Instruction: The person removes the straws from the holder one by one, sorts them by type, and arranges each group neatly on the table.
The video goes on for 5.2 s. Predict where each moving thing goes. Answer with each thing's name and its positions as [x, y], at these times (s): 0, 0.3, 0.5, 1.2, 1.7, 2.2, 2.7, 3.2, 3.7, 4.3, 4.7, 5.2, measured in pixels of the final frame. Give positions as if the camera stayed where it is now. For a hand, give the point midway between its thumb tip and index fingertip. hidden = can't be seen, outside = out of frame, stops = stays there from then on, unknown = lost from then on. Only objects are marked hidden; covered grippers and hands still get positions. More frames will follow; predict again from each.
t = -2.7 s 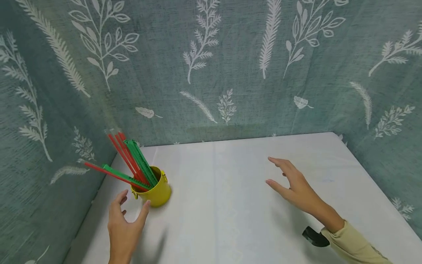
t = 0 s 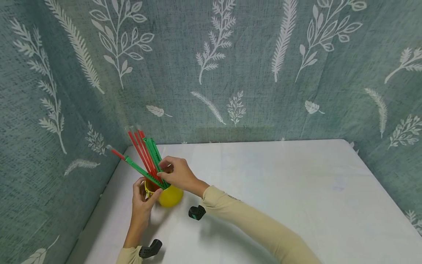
green wrapped straw: [146, 175] [146, 175] [147, 174] [150, 165] [166, 152] [172, 144] [183, 152] [188, 160] [195, 168] [200, 179] [202, 184] [203, 187]
right hand: [154, 170] [147, 173] [144, 176] [148, 167] [159, 148] [166, 138] [177, 144] [182, 151] [188, 157] [194, 165] [195, 171] [195, 173]

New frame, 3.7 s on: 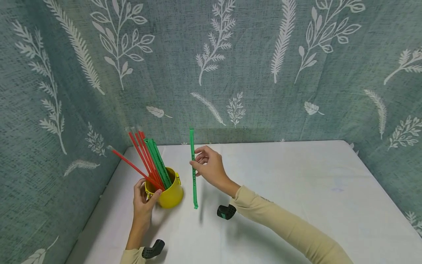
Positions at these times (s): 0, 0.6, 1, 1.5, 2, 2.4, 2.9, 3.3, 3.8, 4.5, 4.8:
green wrapped straw: [194, 169] [200, 179] [201, 184] [202, 187] [203, 189] [204, 192] stops
right hand: [187, 158] [194, 166] [194, 171] [195, 174] [196, 176] [198, 179] [198, 180] [194, 176] [188, 164] [175, 158] [168, 158]

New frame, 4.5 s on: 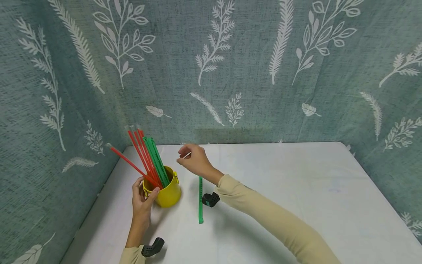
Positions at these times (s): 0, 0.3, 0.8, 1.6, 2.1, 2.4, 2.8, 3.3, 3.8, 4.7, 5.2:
green wrapped straw: hidden hidden [160, 162] [162, 161] [168, 154] [171, 149] [172, 142] [179, 139] [187, 143] [199, 159] [202, 166]
right hand: [173, 157] [166, 156] [158, 156] [156, 156] [161, 148] [164, 140] [167, 133] [174, 129] [182, 133] [192, 145] [196, 151]

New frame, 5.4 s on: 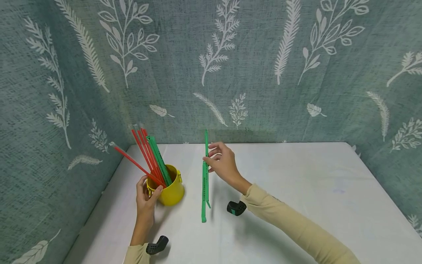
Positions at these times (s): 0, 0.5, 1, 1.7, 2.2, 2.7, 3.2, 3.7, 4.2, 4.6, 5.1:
green wrapped straw: [207, 169] [209, 176] [211, 183] [212, 190] [211, 191] [210, 194] stops
right hand: [200, 153] [203, 160] [204, 167] [205, 174] [206, 176] [204, 179] [205, 178] [203, 171] [198, 163] [192, 158] [183, 155]

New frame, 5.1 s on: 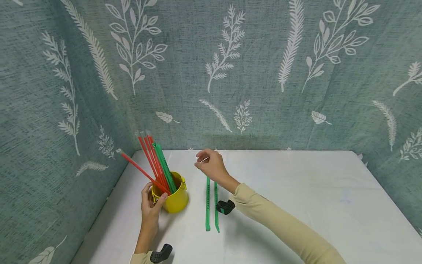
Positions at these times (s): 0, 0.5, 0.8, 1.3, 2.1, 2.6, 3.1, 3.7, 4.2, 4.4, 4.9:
green wrapped straw: hidden hidden hidden hidden [166, 170] [168, 166] [175, 157] [181, 148] [189, 144] [193, 147] [203, 155]
right hand: [191, 160] [182, 160] [177, 162] [168, 163] [162, 166] [164, 161] [169, 150] [177, 139] [184, 135] [188, 137] [198, 144]

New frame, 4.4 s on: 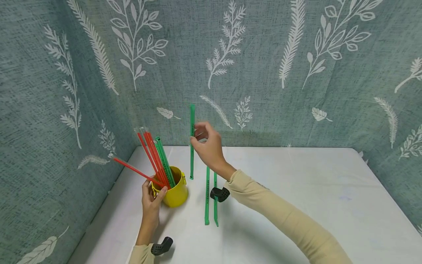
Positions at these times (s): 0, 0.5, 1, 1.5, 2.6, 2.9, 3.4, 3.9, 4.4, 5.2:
green wrapped straw: [193, 142] [202, 150] [215, 160] [219, 171] [225, 195] stops
right hand: [188, 132] [198, 140] [209, 148] [214, 159] [219, 179] [218, 180] [219, 181] [216, 176] [205, 168] [187, 159]

